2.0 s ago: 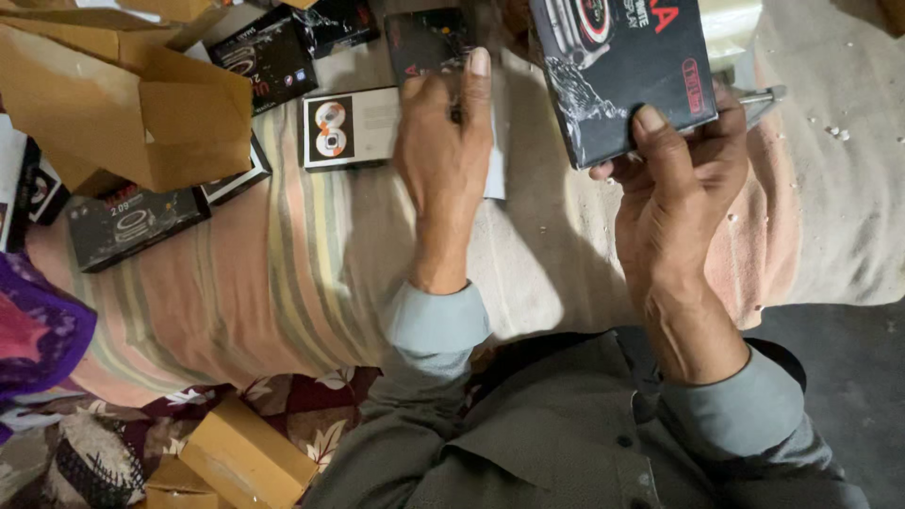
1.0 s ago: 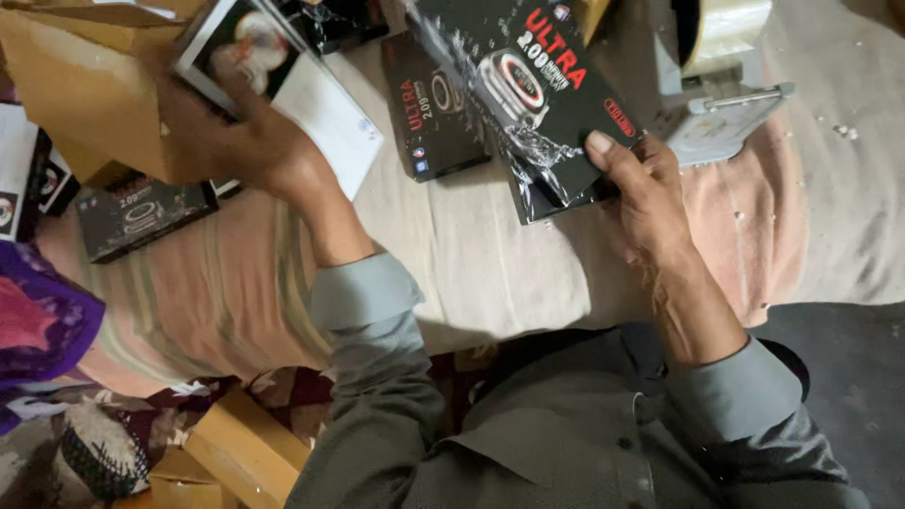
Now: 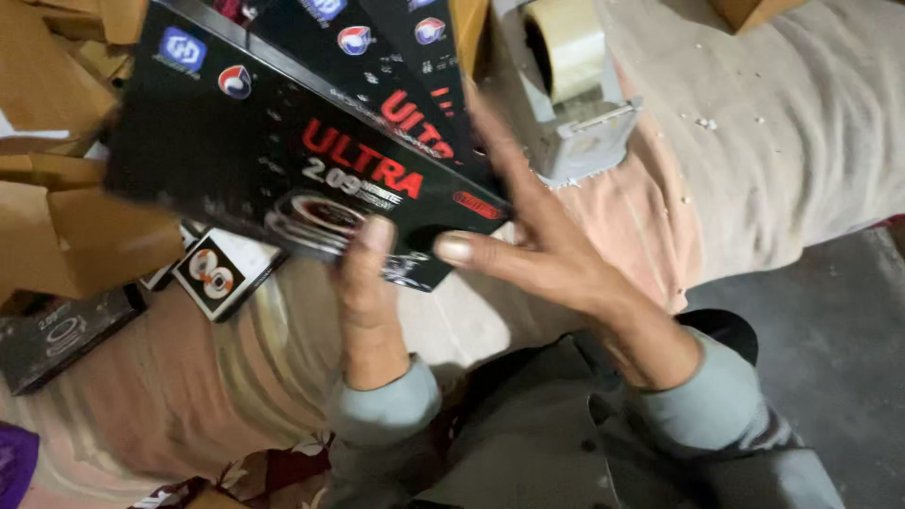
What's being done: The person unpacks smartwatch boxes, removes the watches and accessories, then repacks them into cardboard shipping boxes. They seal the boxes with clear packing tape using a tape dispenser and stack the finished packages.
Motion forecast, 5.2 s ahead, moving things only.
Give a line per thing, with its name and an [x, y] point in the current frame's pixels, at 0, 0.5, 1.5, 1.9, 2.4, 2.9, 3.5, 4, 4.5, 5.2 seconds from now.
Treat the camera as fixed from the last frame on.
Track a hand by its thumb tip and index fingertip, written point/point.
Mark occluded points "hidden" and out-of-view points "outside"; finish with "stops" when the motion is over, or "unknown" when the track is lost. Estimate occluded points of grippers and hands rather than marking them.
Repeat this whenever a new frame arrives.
bunch of black smartwatch boxes: [371, 71] [630, 131] [666, 115] stops
white-backed smartwatch box: [297, 156] [631, 128] [609, 18] [609, 18] hidden hidden hidden hidden hidden hidden
white-backed smartwatch box: [233, 262] [233, 262] [242, 225] [491, 202] outside [692, 19] stops
black Ultra smartwatch box with orange-strap watch: [208, 75] [208, 75] [208, 75] [208, 75] [208, 75] [208, 75] [233, 77] [467, 127] [657, 52] [684, 31]
small brown cardboard shipping box: hidden hidden [257, 68] [257, 68] [248, 71] [422, 212] [398, 143] [381, 134] [395, 124] [368, 137]
left hand: [375, 230]/[348, 165] [622, 199]/[543, 99] [336, 185]/[294, 117] [473, 192]/[438, 92] [308, 110]/[231, 5] [363, 72]/[316, 32] [304, 98]/[237, 83] [507, 228]/[408, 176] [472, 181]/[421, 132] [445, 79]/[432, 17]
right hand: [445, 252]/[474, 97] [657, 246]/[681, 170] [583, 192]/[579, 183] [485, 325]/[518, 187] [627, 2]/outside [442, 269]/[462, 163] [397, 249]/[414, 128] [485, 130]/[513, 40] [653, 52]/[666, 36] [724, 102]/[727, 87]

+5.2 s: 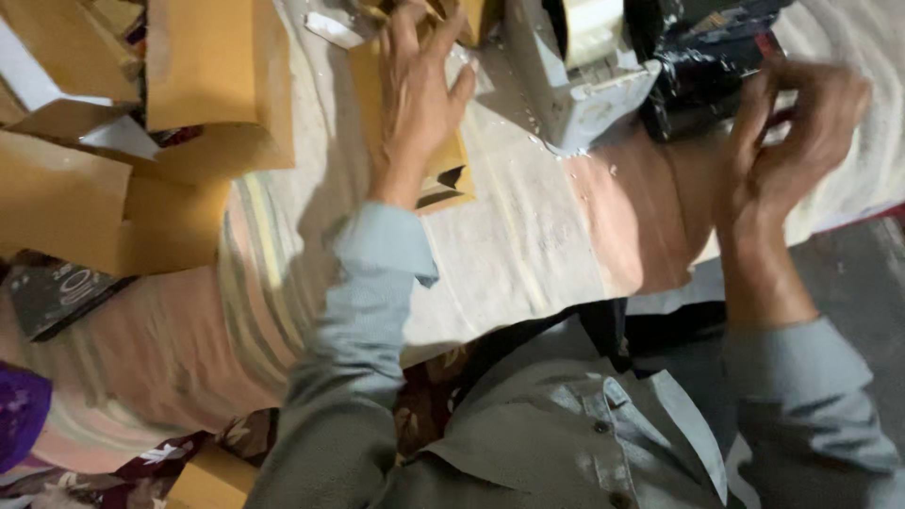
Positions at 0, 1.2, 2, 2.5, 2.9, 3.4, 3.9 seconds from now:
black Ultra smartwatch box with orange-strap watch: [707, 21] [795, 70] [541, 152] [526, 155] [501, 123] [491, 115] [522, 125]
brown cardboard box: [478, 17] [478, 17] outside hidden hidden hidden hidden
left hand: [468, 70]/[457, 8] [499, 156]/[494, 135] outside outside [465, 139]/[441, 108] [451, 134]/[450, 112] [498, 151]/[478, 130]
right hand: [747, 93]/[750, 77] [834, 54]/[783, 14] [591, 182]/[552, 196] [574, 190]/[543, 196] [552, 181]/[523, 175] [542, 182]/[540, 153] [525, 179]/[528, 141]

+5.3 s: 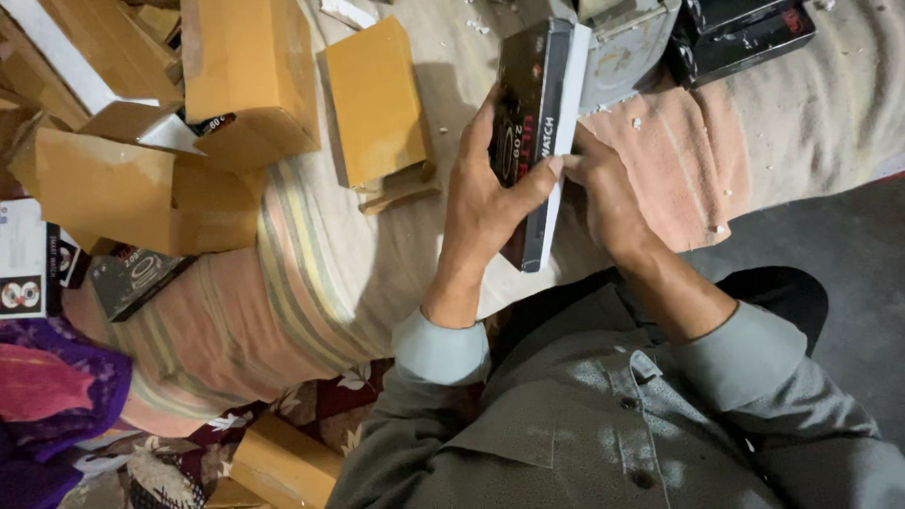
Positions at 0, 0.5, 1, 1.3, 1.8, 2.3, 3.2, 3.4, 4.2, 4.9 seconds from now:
black Ultra smartwatch box with orange-strap watch: [537, 141] [549, 157] [565, 160] [565, 161] [571, 159] [534, 163] [508, 89] [506, 85] [519, 78] [523, 82]
left hand: [551, 174]/[504, 87] [510, 227]/[522, 104] [546, 224]/[545, 106] [552, 223]/[546, 105] [583, 218]/[550, 98] [493, 213]/[442, 152] [502, 138]/[494, 139] [500, 148]/[466, 98] [498, 132]/[484, 97] [499, 135]/[492, 120]
right hand: [565, 150]/[533, 114] [551, 227]/[568, 94] [575, 227]/[588, 111] [612, 219]/[593, 115] [629, 136]/[600, 111] [631, 159]/[643, 99] [541, 121]/[574, 21] [504, 202]/[487, 82] [582, 125]/[596, 43] [666, 84]/[679, 48]

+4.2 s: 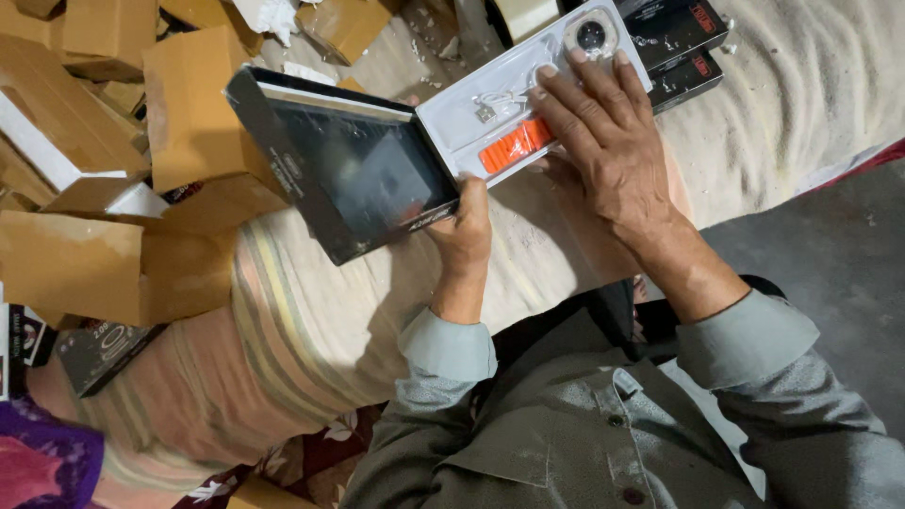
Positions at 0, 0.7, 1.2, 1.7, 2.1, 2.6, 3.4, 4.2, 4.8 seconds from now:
black Ultra smartwatch box with orange-strap watch: [474, 127] [480, 128] [563, 81] [596, 86] [628, 82] [627, 128] [460, 180] [443, 126] [454, 127]
left hand: [462, 175]/[445, 146] [463, 178]/[455, 165] [516, 160]/[454, 73] [525, 138]/[432, 69] [572, 190]/[515, 60] [567, 182]/[531, 80] [431, 158]/[442, 162] [465, 77]/[434, 45] [397, 213]/[367, 156]
right hand: [537, 163]/[537, 92] [604, 122]/[609, 91] [634, 62]/[657, 9] [703, 56]/[651, 29] [768, 66]/[673, 19] [657, 137]/[670, 94] [533, 212]/[532, 161] [470, 198]/[474, 126] [505, 210]/[494, 186]

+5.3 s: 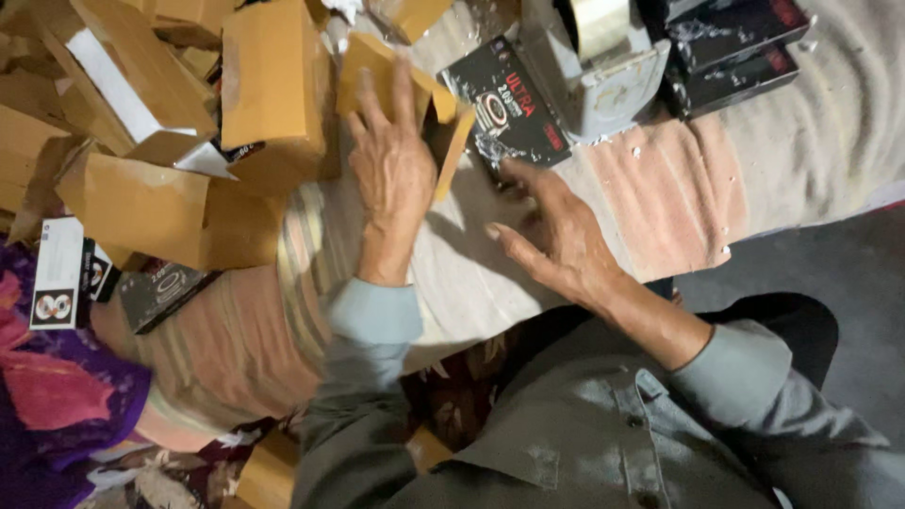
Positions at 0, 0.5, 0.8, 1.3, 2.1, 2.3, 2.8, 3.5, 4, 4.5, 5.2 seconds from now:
black Ultra smartwatch box with orange-strap watch: [509, 106] [509, 106] [509, 106] [509, 106] [509, 106] [500, 110] [506, 121] [719, 143] [619, 172] [507, 124] hidden
small brown cardboard shipping box: [403, 113] [492, 111] [514, 104] [501, 159] [431, 153] [426, 155] [425, 152] [489, 176] [489, 183] [516, 127] [532, 134]
left hand: [407, 130]/[402, 62] [484, 131]/[441, 50] [504, 126]/[495, 37] [532, 69]/[547, 52] [352, 96]/[388, 102] [335, 101]/[375, 100] [344, 106]/[381, 102] [542, 71]/[544, 90] [575, 86]/[570, 100] [446, 46]/[490, 48] [608, 180]/[534, 84]
right hand: [500, 228]/[509, 163] [536, 150]/[554, 89] [532, 137]/[563, 83] [572, 74]/[547, 71] [541, 180]/[575, 144] [501, 176]/[559, 137] [540, 170]/[566, 148] [881, 155]/[897, 122] [651, 161]/[669, 101] [555, 161]/[556, 128] [604, 143]/[594, 73]

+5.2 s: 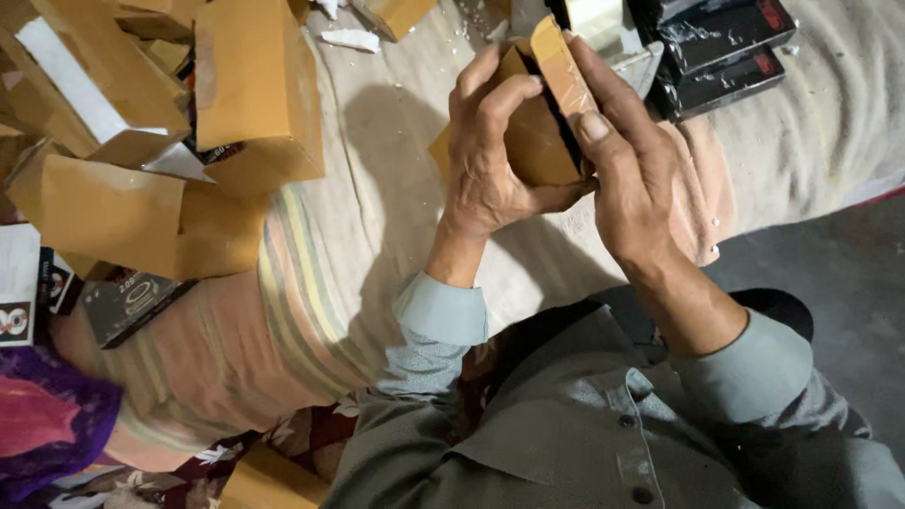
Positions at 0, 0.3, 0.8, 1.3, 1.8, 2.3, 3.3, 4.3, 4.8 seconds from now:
small brown cardboard shipping box: [526, 124] [534, 128] [545, 124] [447, 110] [447, 110] [447, 110] [447, 110] [454, 196] [441, 210]
strip of clear tape: hidden hidden hidden hidden hidden [618, 111] [617, 131] [559, 195] [523, 216]
left hand: [599, 173]/[530, 73] [604, 170]/[543, 89] [592, 158]/[577, 70] [574, 103]/[529, 46] [574, 100]/[547, 89] [569, 112]/[550, 107] [595, 117]/[579, 143] [524, 257]/[541, 181] [518, 271]/[530, 200]
right hand: [599, 134]/[589, 63] [588, 128]/[593, 57] [566, 174]/[595, 82] [696, 29]/[688, 30] [605, 49]/[623, 24] [630, 107]/[655, 78] [617, 155]/[640, 122] [578, 196]/[603, 103] [539, 216]/[549, 110]

